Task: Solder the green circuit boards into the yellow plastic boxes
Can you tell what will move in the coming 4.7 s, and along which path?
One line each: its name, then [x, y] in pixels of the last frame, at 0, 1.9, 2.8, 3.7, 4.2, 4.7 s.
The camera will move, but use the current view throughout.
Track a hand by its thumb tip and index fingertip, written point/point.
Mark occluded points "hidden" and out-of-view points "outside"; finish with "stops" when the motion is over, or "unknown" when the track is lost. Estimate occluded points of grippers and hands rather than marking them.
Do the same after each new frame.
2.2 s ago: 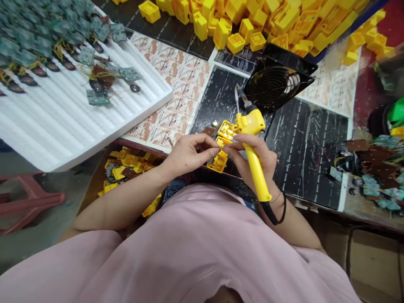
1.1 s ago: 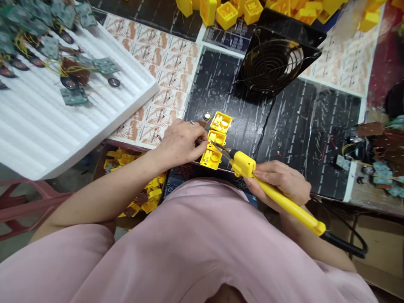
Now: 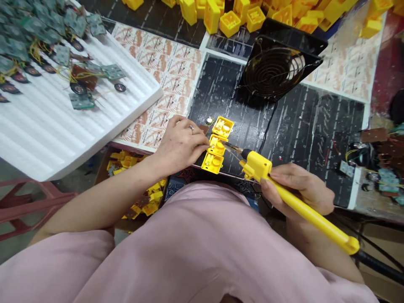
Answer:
yellow soldering iron: [275, 185] hidden [258, 150] [237, 152] [318, 189] [270, 204]
green circuit board with wires: [203, 132] hidden [195, 139] stops
green circuit board with wires: [81, 101] [81, 101] [167, 105] [198, 152] [193, 153] [196, 158]
left hand: [209, 142]/[207, 146] [213, 139]/[210, 141] [162, 81]/[157, 91] [207, 133]/[212, 136] [203, 150]/[204, 152] [203, 156]/[203, 158]

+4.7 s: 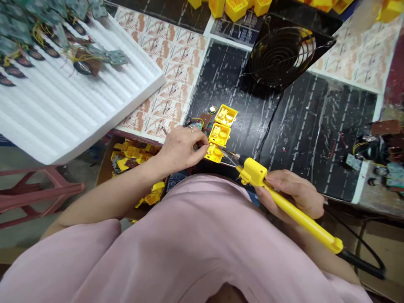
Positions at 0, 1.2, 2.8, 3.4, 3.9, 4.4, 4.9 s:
yellow soldering iron: [271, 190] [273, 195] [279, 186] [278, 172] [261, 171] [263, 172] [276, 164]
left hand: [204, 145]/[204, 147] [201, 152]/[200, 155] [205, 144]/[204, 146] [210, 127]/[208, 127] [211, 128]/[207, 130] stops
right hand: [255, 185]/[265, 184] [252, 188]/[262, 195] [255, 180]/[266, 185] [260, 166]/[275, 156] [245, 165]/[257, 168] [249, 165]/[258, 167] [259, 158]/[274, 143]

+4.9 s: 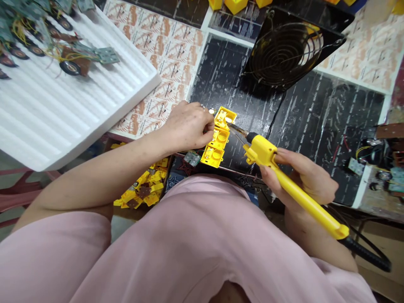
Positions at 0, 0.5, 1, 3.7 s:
yellow soldering iron: [276, 171] [289, 168] [296, 170] [337, 141]
green circuit board with wires: hidden [193, 135] [203, 132] hidden
green circuit board with wires: [193, 158] [193, 158] [201, 140] hidden
yellow plastic box: [225, 118] [225, 118] [211, 105] hidden
yellow plastic box: [219, 137] [219, 137] [223, 127] hidden
black square fan: [292, 48] [292, 48] [292, 48] [292, 39]
left hand: [207, 131]/[204, 133] [195, 151]/[201, 124] [201, 138]/[214, 127] [277, 37]/[278, 5]
right hand: [259, 166]/[275, 153] [271, 158]/[285, 146] [283, 160]/[302, 149] unknown

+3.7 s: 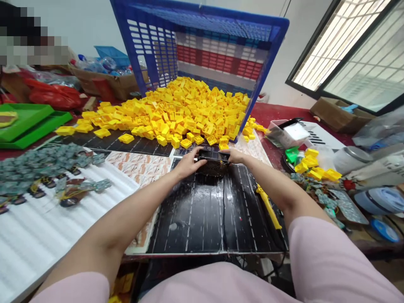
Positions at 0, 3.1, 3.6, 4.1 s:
blue plastic crate: [199, 67] [199, 67] [215, 68] [209, 71]

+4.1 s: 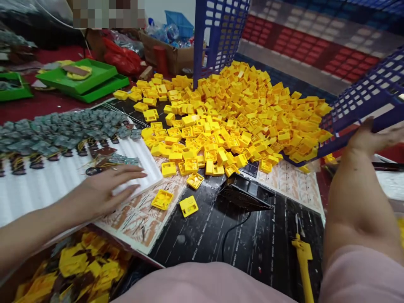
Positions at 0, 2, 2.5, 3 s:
blue plastic crate: [290, 59] [292, 76] stops
heap of yellow plastic boxes: [221, 120] [209, 129] [214, 129] [214, 126]
right hand: [367, 107]/[399, 106] [252, 143]/[258, 137] [250, 153]/[254, 139] [258, 128]/[259, 103]

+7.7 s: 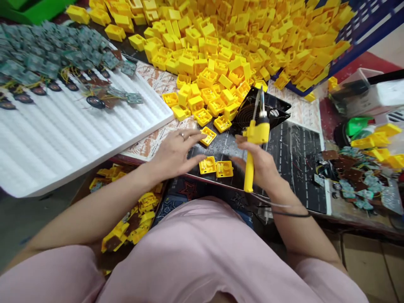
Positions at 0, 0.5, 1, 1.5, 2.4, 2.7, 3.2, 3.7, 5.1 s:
yellow soldering iron: [254, 145] [236, 126] [231, 130] [218, 100] [222, 124] [243, 132] [286, 170] [277, 169] [268, 165]
yellow plastic box: [207, 136] [202, 142] [206, 148] [206, 148] [206, 148] [211, 153] [218, 153] stops
yellow plastic box: [222, 124] [226, 144] [224, 144] [222, 152] stops
yellow plastic box: [203, 117] [203, 117] [205, 115] [201, 129] [208, 136] [212, 139] [220, 140] stops
yellow plastic box: [217, 107] [217, 107] [217, 107] [212, 109] [220, 137] [225, 140] [236, 144] stops
yellow plastic box: hidden hidden hidden hidden hidden [181, 110] [184, 111] [195, 129] [196, 161]
yellow plastic box: hidden hidden hidden hidden hidden [196, 103] [196, 103] [196, 103] [197, 143]
left hand: [208, 156]/[207, 138] [198, 141]/[207, 132] [205, 125]/[200, 122] [201, 132]/[199, 130] [205, 138]/[208, 135] [222, 163]/[220, 136] [196, 119]/[189, 107] [196, 125]/[202, 125] [199, 144]/[194, 137]
right hand: [230, 157]/[228, 146] [221, 146]/[218, 132] [228, 145]/[221, 139] [216, 111]/[210, 106] [221, 132]/[212, 128] [232, 148]/[227, 138] [256, 173]/[264, 168] [255, 170]/[261, 167] [242, 173]/[249, 165]

